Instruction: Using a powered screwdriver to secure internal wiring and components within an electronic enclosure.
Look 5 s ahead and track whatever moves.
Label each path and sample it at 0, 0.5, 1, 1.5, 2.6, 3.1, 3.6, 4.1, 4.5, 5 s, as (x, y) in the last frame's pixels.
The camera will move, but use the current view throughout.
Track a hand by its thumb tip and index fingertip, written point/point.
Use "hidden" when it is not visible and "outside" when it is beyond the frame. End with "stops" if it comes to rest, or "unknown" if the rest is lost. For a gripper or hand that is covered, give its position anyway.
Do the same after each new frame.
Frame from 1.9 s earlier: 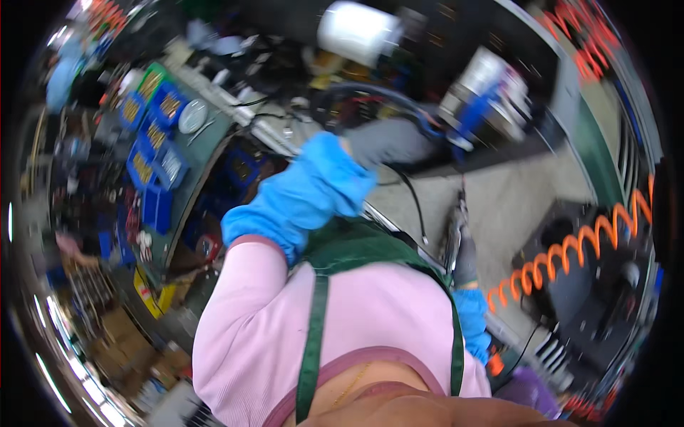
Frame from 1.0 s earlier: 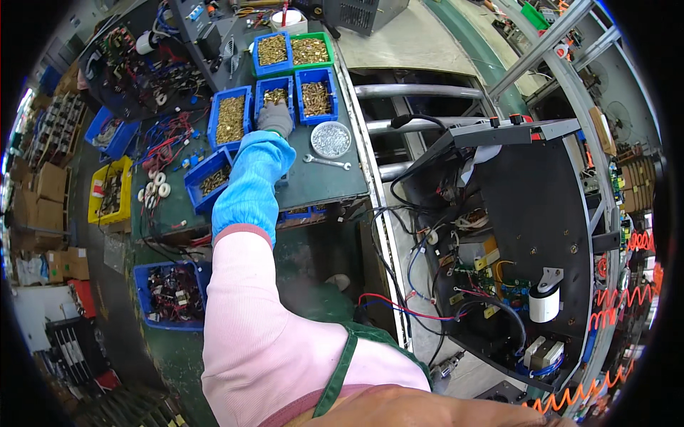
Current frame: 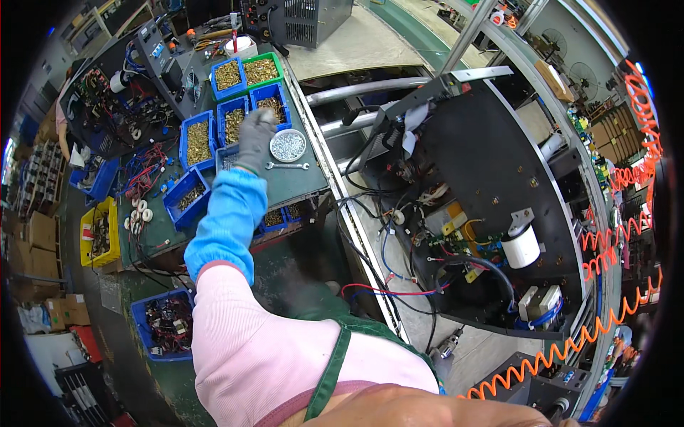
silver pneumatic screwdriver: (448, 346) (454, 379) (466, 386) (460, 393) (508, 366) (515, 356) (526, 348) stops
small brass screw: hidden hidden hidden hidden (516, 301) (511, 290) stops
left hand: (268, 120)/(272, 111) (432, 296)/(428, 297) (472, 335)/(463, 339) (475, 349)/(467, 342) (490, 325)/(501, 303) (489, 324)/(506, 295) (487, 325)/(509, 297) (484, 323)/(507, 296) (477, 317)/(503, 296) (479, 320)/(501, 289)
right hand: (436, 352)/(445, 353) (460, 382)/(450, 377) (451, 415)/(478, 375) (447, 417)/(472, 380) (495, 392)/(517, 355) (504, 381)/(522, 343) (515, 372)/(534, 336) stops

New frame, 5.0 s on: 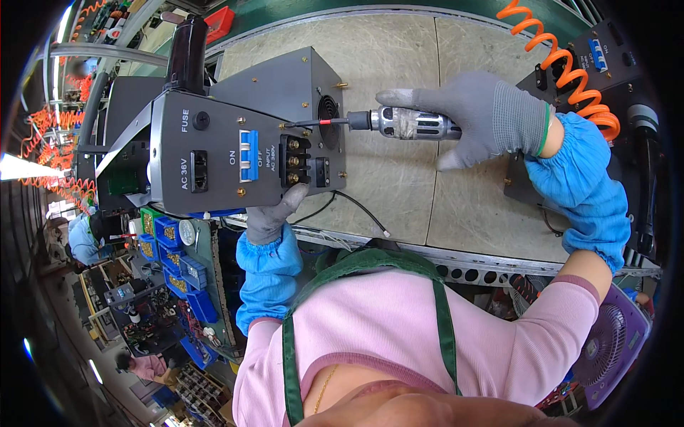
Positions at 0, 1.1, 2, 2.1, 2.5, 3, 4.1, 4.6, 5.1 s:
silver pneumatic screwdriver: (408, 123) (418, 165) (428, 158) (430, 155) (440, 154) (444, 176) (416, 222) (416, 248) (354, 264)
small brass screw: (282, 126) (265, 134) hidden hidden hidden hidden hidden hidden hidden
left hand: (306, 187)/(274, 143) (302, 196)/(272, 169) (331, 212)/(303, 179) (313, 224)/(293, 192) (203, 259)/(200, 256) (185, 245)/(186, 243) (178, 238)/(171, 233) (337, 213)/(339, 202) (281, 215)/(296, 210)
right hand: (454, 159)/(388, 95) (417, 183)/(428, 156) (425, 175)/(435, 149) (427, 174)/(436, 149) (436, 174)/(450, 153) (439, 184)/(447, 182) (410, 223)/(414, 221) (413, 267)/(417, 249) (365, 301)/(355, 240)

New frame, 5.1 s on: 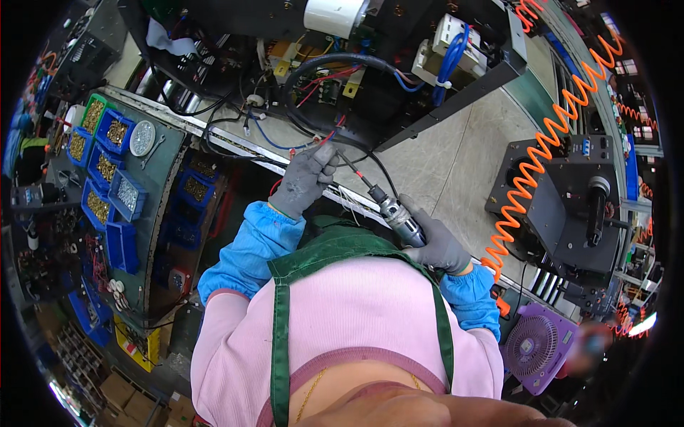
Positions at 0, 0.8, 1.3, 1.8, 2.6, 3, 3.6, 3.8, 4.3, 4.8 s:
silver pneumatic screwdriver: (399, 219) (378, 196) (326, 197) (383, 205) (497, 154) (500, 141) (511, 147) (511, 148) (508, 137) (510, 139)
small brass screw: (337, 152) hidden hidden (333, 80) outside hidden hidden hidden hidden hidden
left hand: (329, 147)/(341, 150) (295, 128)/(311, 122) (133, 196)/(130, 190) (133, 191)/(130, 189) (347, 154)/(357, 142) (416, 128)/(421, 123) (427, 139)/(439, 130) (425, 138)/(439, 130) (421, 145)/(435, 122) (427, 133)/(439, 127)
right hand: (404, 258)/(404, 197) (386, 236)/(381, 171) (337, 244)/(329, 174) (381, 270)/(390, 174) (486, 201)/(482, 162) (487, 208)/(479, 154) (507, 156)/(486, 161) (497, 214)/(482, 173) (501, 203)/(477, 152) (510, 169)/(481, 150)

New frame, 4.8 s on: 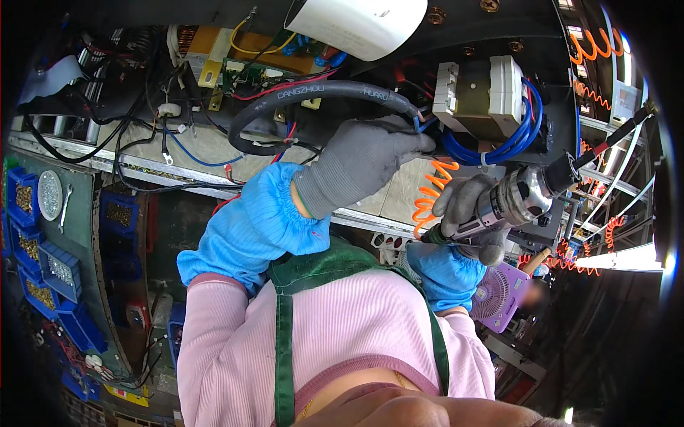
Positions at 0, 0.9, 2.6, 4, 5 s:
left hand: (414, 159)/(425, 149) (417, 159)/(427, 147) (414, 153)/(426, 143) (418, 158)/(421, 143) (240, 204)/(248, 204)
right hand: (513, 230)/(485, 203) (500, 262)/(489, 203) (495, 270)/(483, 221) (497, 270)/(483, 219) (506, 263)/(478, 216)

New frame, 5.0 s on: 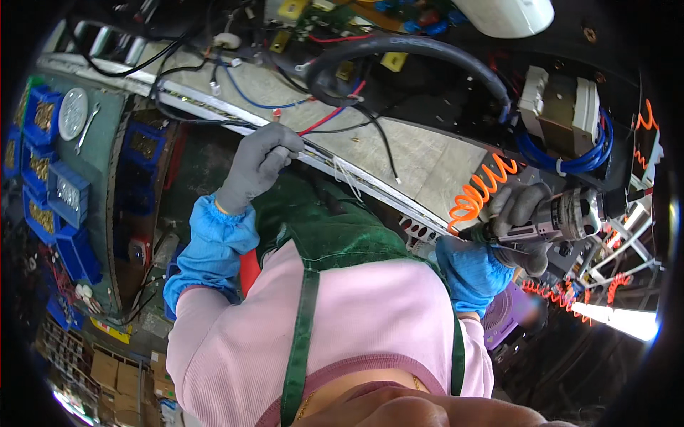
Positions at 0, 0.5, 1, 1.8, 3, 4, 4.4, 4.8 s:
silver pneumatic screwdriver: (558, 219) (547, 227) (544, 219) (548, 224) (550, 219) (547, 214) stops
left hand: (291, 150)/(298, 153) (73, 161)/(69, 157) (75, 167)/(73, 161) (402, 161)/(415, 149) (482, 152)/(490, 141) (488, 161)/(487, 139) (488, 166)/(479, 142) (488, 168)/(486, 143)
right hand: (541, 280)/(528, 228) (540, 271)/(562, 190) (541, 248)/(554, 181) (526, 275)/(534, 202) (535, 253)/(529, 207) (528, 261)/(528, 194) (536, 235)/(522, 201) (536, 242)/(530, 190)

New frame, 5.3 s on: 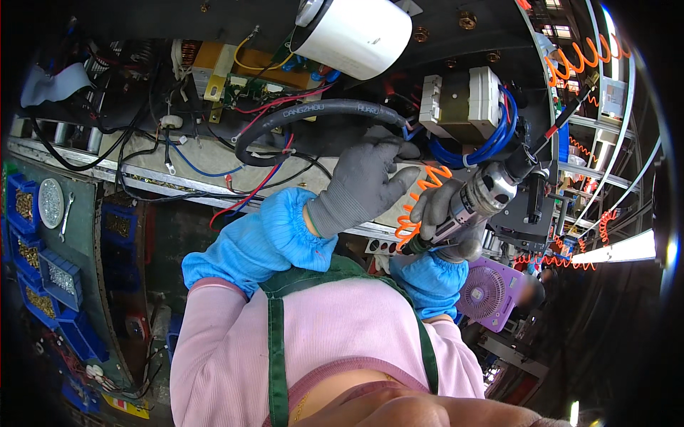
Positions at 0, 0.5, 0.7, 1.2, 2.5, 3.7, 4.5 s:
small brass screw: (594, 79) (595, 80) (592, 80) (590, 81) (604, 90) hidden (592, 78)
left hand: (415, 175)/(409, 149) (414, 176)/(416, 151) (408, 169)/(417, 152) (410, 172)/(417, 149) (291, 174)/(300, 193) (272, 184)/(284, 189) (174, 203)/(179, 188)
right hand: (479, 251)/(456, 201) (479, 251)/(456, 198) (478, 252)/(455, 199) (480, 246)/(454, 202) (473, 266)/(455, 225) (473, 257)/(452, 216) (472, 245)/(454, 195)

